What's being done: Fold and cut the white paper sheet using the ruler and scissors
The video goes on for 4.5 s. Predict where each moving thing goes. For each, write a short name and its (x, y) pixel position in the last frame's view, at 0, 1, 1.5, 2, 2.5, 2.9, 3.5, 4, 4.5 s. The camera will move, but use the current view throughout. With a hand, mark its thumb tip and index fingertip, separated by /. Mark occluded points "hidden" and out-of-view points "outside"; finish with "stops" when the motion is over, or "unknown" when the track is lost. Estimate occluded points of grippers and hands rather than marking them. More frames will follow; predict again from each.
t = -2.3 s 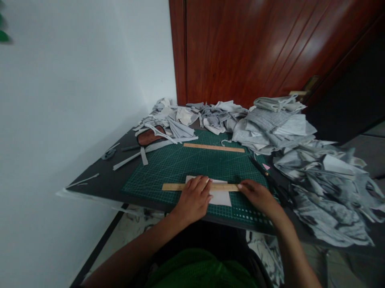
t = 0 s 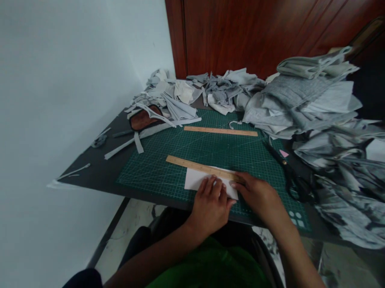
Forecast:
left hand: (234, 201)/(227, 188) (234, 201)/(224, 185) (225, 192)/(225, 183) (212, 180)/(215, 166) (213, 180)/(215, 168) (213, 179)/(215, 168) (213, 179)/(214, 167) (216, 183)/(215, 170) (217, 184)/(213, 179)

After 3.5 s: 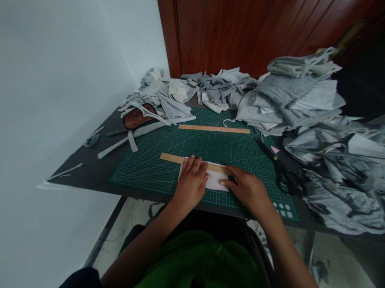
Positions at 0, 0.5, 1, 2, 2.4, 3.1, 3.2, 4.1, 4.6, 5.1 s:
left hand: (207, 176)/(208, 164) (210, 179)/(209, 167) (211, 180)/(208, 176) (211, 181)/(211, 172) (218, 190)/(217, 184) (217, 188)/(217, 183) stops
right hand: (225, 180)/(225, 168) (232, 175)/(229, 168) (233, 173)/(229, 169) (236, 173)/(232, 168) (236, 173)/(232, 168) (231, 177)/(227, 168) (227, 182)/(222, 178) (235, 173)/(232, 166) stops

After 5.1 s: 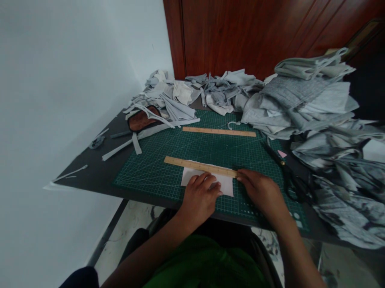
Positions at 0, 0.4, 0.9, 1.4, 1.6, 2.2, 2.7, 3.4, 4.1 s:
left hand: (220, 192)/(221, 188) (222, 192)/(222, 188) (214, 189)/(221, 190) (212, 189)/(220, 189) (212, 190)/(220, 188) (211, 190)/(220, 188) (213, 189)/(220, 185) (219, 185)/(214, 189) (221, 189)/(212, 188)

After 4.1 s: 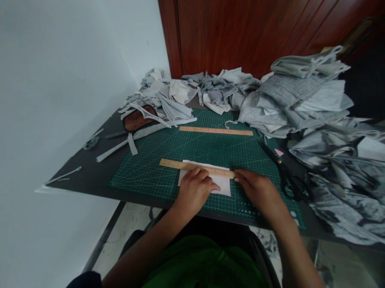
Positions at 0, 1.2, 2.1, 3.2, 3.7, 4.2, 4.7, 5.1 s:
right hand: (238, 177)/(233, 173) (242, 179)/(237, 177) (242, 179)/(238, 179) (242, 177)/(237, 176) stops

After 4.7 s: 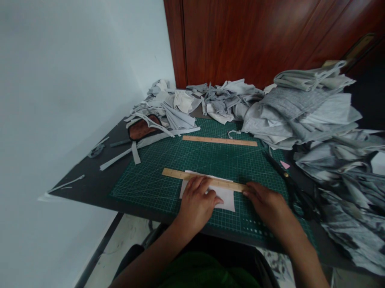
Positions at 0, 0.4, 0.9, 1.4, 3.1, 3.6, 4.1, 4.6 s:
left hand: (221, 200)/(215, 200) (221, 201)/(215, 199) (221, 200)/(215, 200) (221, 200)/(218, 183) (222, 202)/(217, 186) stops

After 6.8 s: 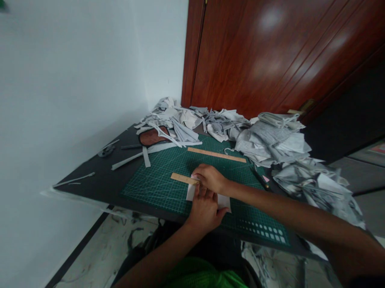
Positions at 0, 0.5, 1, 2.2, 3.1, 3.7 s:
white rectangular sheet: (209, 194) (209, 194) (209, 194) (208, 190) (210, 186) (212, 191)
light wooden ruler: (210, 186) (210, 186) (211, 186) (213, 177) (241, 167) (244, 169)
pink tailor's chalk: (194, 177) (193, 176) hidden (234, 177) stops
left hand: (228, 209)/(217, 193) (228, 210)/(217, 192) (228, 208)/(217, 188) (225, 210)/(217, 202) (223, 210)/(222, 197) (223, 232)/(221, 211)
right hand: (195, 174)/(193, 178) (195, 177)/(192, 181) (212, 183)/(213, 187) (233, 193)/(235, 194) (260, 183)/(255, 182) (272, 228)/(276, 224)

